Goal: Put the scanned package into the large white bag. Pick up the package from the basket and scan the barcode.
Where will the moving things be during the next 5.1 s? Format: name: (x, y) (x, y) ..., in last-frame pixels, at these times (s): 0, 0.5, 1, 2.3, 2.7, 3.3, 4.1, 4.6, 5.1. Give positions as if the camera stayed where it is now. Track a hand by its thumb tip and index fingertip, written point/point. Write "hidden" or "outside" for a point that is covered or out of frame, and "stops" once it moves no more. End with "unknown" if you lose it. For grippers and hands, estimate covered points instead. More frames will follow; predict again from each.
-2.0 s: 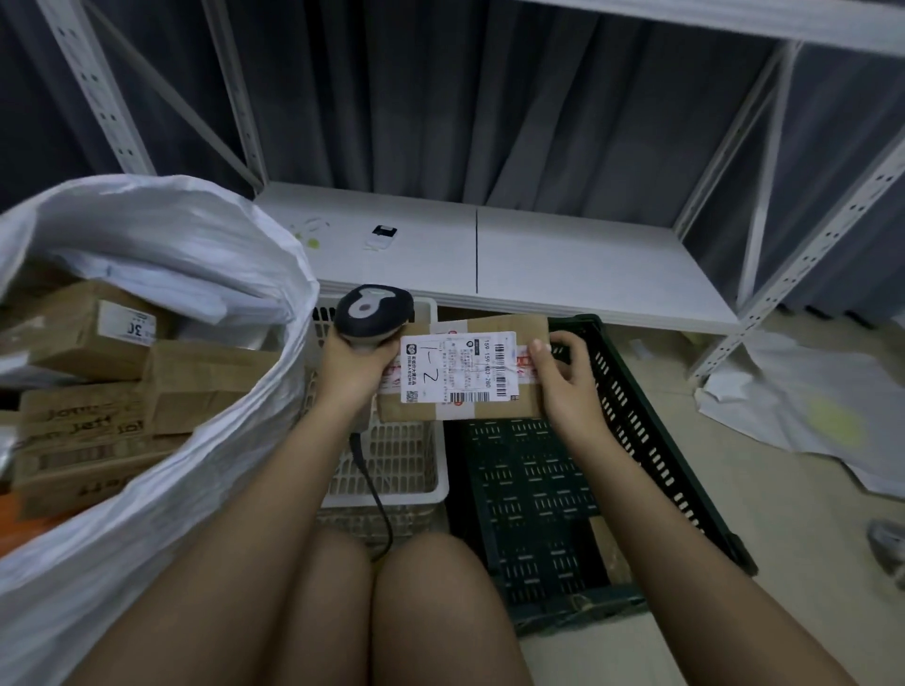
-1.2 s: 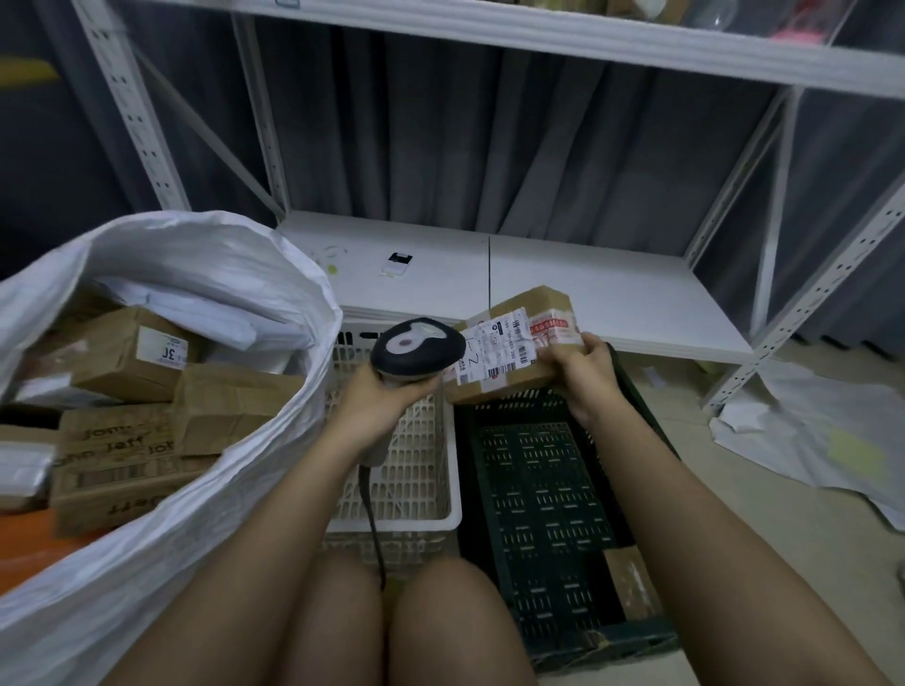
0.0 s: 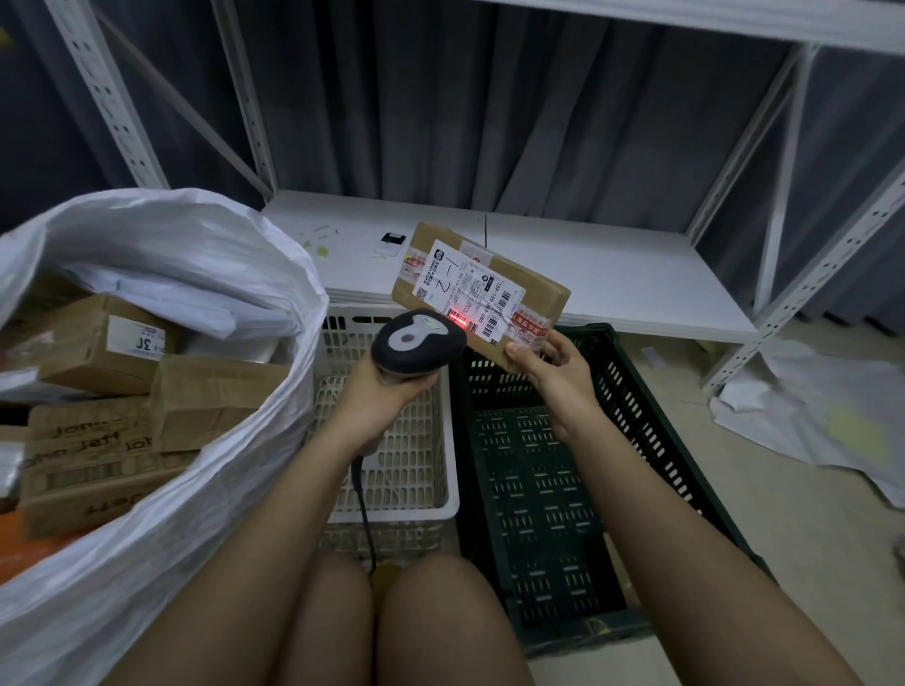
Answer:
black and grey barcode scanner: (417, 345) (353, 333) outside outside hidden outside outside hidden (448, 361)
cardboard box with red and white tape: (481, 296) (447, 261) outside outside outside outside outside hidden hidden
large white woven bag: (146, 413) (146, 413) (146, 413) (67, 468) (33, 464) (45, 448) (35, 434) (149, 421) (149, 421)
left hand: (436, 377)/(418, 337) (384, 369)/(357, 322) outside outside unknown
right hand: (507, 345)/(530, 325) (489, 324)/(508, 301) (129, 415)/(115, 298) outside outside outside outside outside (614, 466)/(637, 416)

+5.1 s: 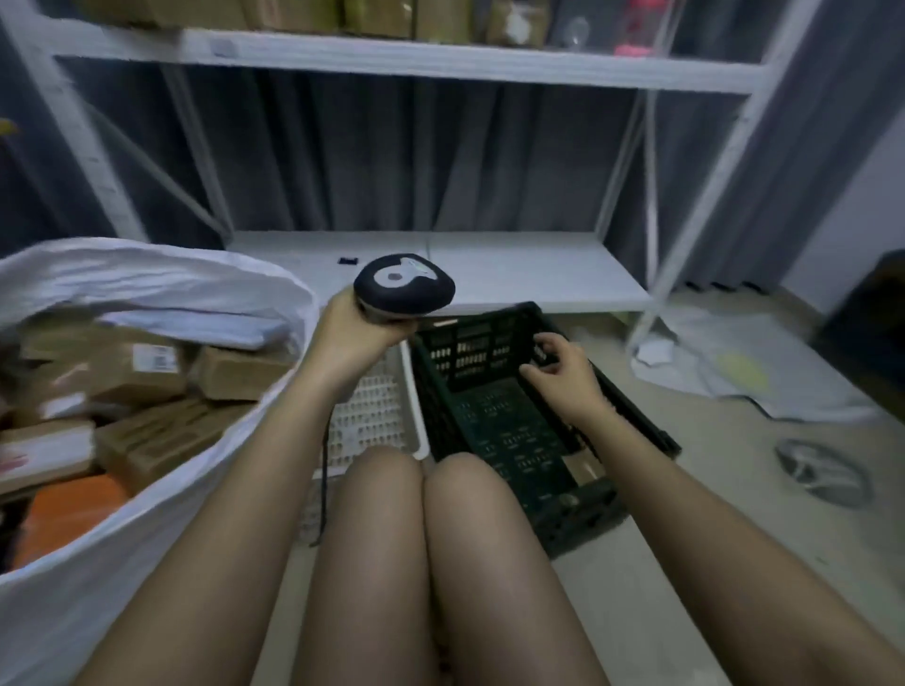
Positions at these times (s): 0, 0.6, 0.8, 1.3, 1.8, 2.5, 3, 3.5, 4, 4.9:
black and grey barcode scanner: (403, 287) (499, 339) (503, 349) (473, 344) (389, 362) (383, 358) (374, 316) (368, 279) (363, 284) (179, 276)
small cardboard box with blue-marked label: (583, 467) (583, 467) (584, 475) (536, 388) (433, 383) (438, 380) (429, 316) (427, 267) (418, 255) (277, 233)
left hand: (415, 325)/(404, 282) (503, 358)/(502, 339) (507, 365)/(506, 350) (481, 359)/(476, 347) (407, 375)/(390, 363) (398, 372)/(383, 358) (397, 330)/(373, 316) (380, 304)/(372, 282) (375, 309)/(367, 286) (213, 306)/(188, 285)
right hand: (521, 366)/(534, 337) (566, 458)/(588, 445) (561, 474)/(590, 450) (530, 407)/(564, 380) (430, 399)/(435, 389) (463, 369)/(460, 371) (443, 324)/(457, 311) (446, 271)/(461, 250) (434, 257)/(450, 234) (309, 227)/(326, 206)

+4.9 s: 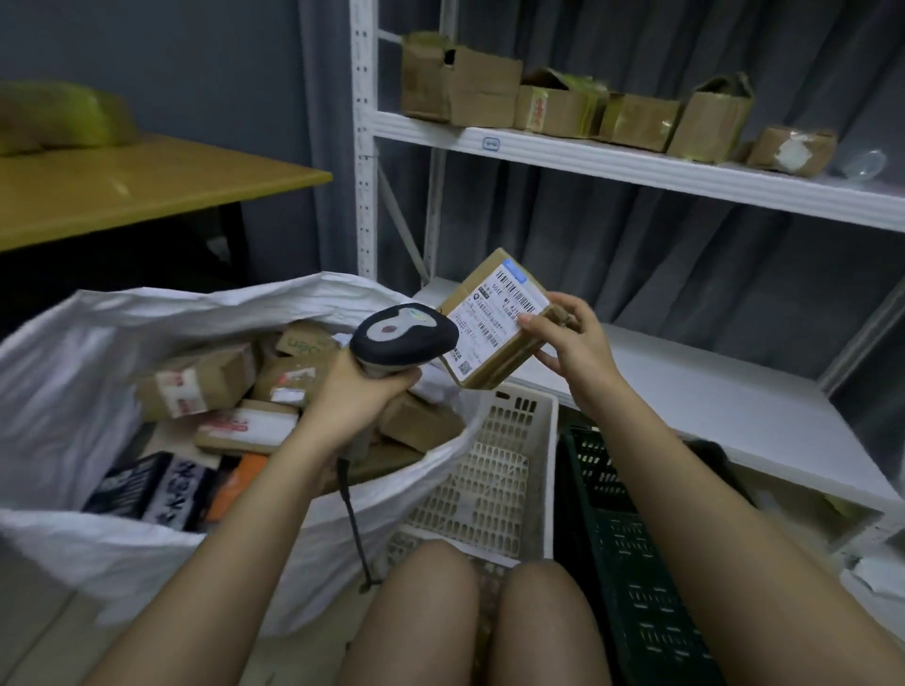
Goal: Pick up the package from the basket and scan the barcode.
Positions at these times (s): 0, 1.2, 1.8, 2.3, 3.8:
black and grey barcode scanner: (403, 338) (111, 346) (115, 351) (54, 355) outside
small cardboard box with blue-marked label: (492, 320) (236, 406) (245, 388) (235, 386) (202, 355)
left hand: (419, 371)/(406, 346) (139, 375)/(119, 351) (148, 377)/(124, 353) (90, 385)/(62, 349) outside
right hand: (521, 319)/(539, 300) (223, 426)/(234, 391) (288, 448)/(276, 404) (256, 416)/(238, 366) (14, 181)/(33, 171)

